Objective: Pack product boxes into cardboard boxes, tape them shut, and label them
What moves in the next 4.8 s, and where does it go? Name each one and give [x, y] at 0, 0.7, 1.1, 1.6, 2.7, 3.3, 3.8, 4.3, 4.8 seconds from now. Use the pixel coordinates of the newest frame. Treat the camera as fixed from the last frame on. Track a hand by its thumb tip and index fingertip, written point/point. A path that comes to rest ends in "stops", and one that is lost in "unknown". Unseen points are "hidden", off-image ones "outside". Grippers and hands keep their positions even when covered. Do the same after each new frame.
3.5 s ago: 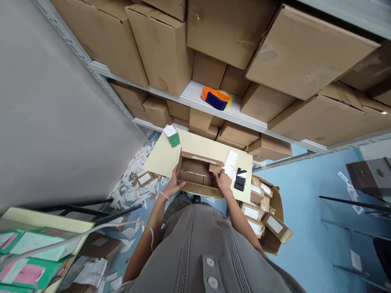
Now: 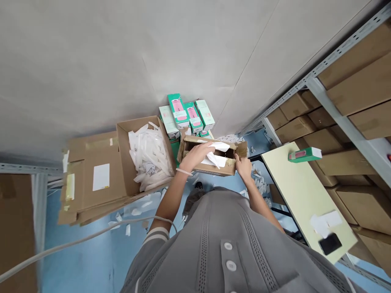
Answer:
brown cardboard box with white labels: [209, 155] [208, 155] [205, 159] [204, 157] [206, 154] [205, 152] [213, 156] [273, 169] [326, 198]
handful of white paper strips: [216, 153] [213, 159] [211, 166] [209, 160] hidden hidden hidden hidden hidden
handful of white paper strips: hidden hidden hidden hidden [145, 161] [208, 145] hidden hidden hidden
left hand: [209, 152]/[213, 154] [210, 161]/[214, 163] [204, 180]/[206, 181] [207, 158]/[213, 154] [153, 167]/[152, 161] [201, 148]/[206, 144] [207, 167]/[209, 152] [262, 171]/[266, 155] [319, 194]/[321, 179]
right hand: [236, 154]/[235, 162] [235, 156]/[234, 164] [233, 153]/[230, 162] [231, 152]/[229, 160] [231, 154]/[231, 162] [231, 154]/[231, 162] [240, 158]/[234, 169] [300, 184]/[285, 191] [347, 218]/[334, 219]

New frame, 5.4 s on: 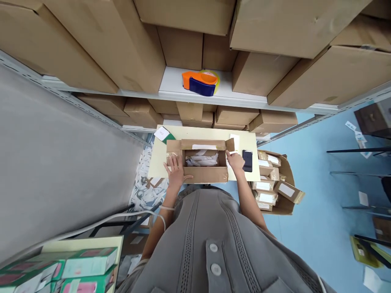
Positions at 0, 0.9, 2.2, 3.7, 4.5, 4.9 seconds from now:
brown cardboard box with white labels: [200, 160] [199, 156] [203, 151] stops
green product box: [165, 135] [165, 135] hidden [204, 156] stops
right hand: [227, 152]/[230, 159] [211, 146]/[211, 134] [219, 141]/[218, 133] [212, 158]/[214, 157] [223, 157]/[220, 149] [218, 157]/[217, 149]

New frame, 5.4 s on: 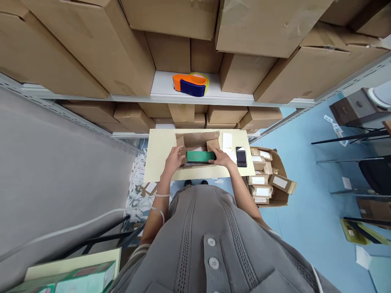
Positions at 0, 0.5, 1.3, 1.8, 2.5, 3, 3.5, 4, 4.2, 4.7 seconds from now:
left hand: [183, 156]/[184, 147] [187, 158]/[187, 153] [179, 158]/[173, 147] [181, 155]/[176, 136] [180, 161]/[178, 147] stops
right hand: [210, 161]/[209, 146] [222, 156]/[222, 148] [220, 157]/[221, 154] [219, 158]/[220, 156] [219, 157]/[223, 147] [218, 157]/[217, 148] [219, 159]/[219, 148] [220, 158]/[219, 148] [239, 161]/[240, 155] [245, 164]/[245, 156]

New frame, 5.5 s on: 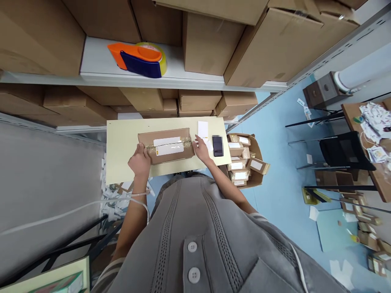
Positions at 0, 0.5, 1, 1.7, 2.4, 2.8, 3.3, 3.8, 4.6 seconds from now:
left hand: [147, 149]/[142, 144] [143, 148]/[135, 146] [143, 151]/[141, 150] [141, 151]/[143, 151] [155, 152]/[151, 148] [141, 152]/[138, 152] [135, 143]/[134, 142] unknown
right hand: [194, 141]/[195, 136] [190, 138]/[189, 136] [191, 140]/[190, 138] [191, 140]/[191, 139] [190, 140]/[191, 140] [193, 140]/[190, 140] [192, 138]/[191, 138] [189, 131]/[191, 132] [189, 132]/[189, 135]

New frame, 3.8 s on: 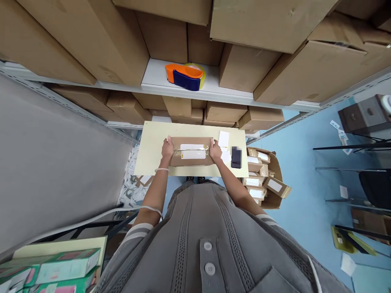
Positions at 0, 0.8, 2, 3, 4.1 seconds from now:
right hand: [212, 139]/[213, 140] [212, 139]/[210, 142] [210, 147]/[210, 149] [208, 152]/[211, 151] [180, 83]/[186, 81]

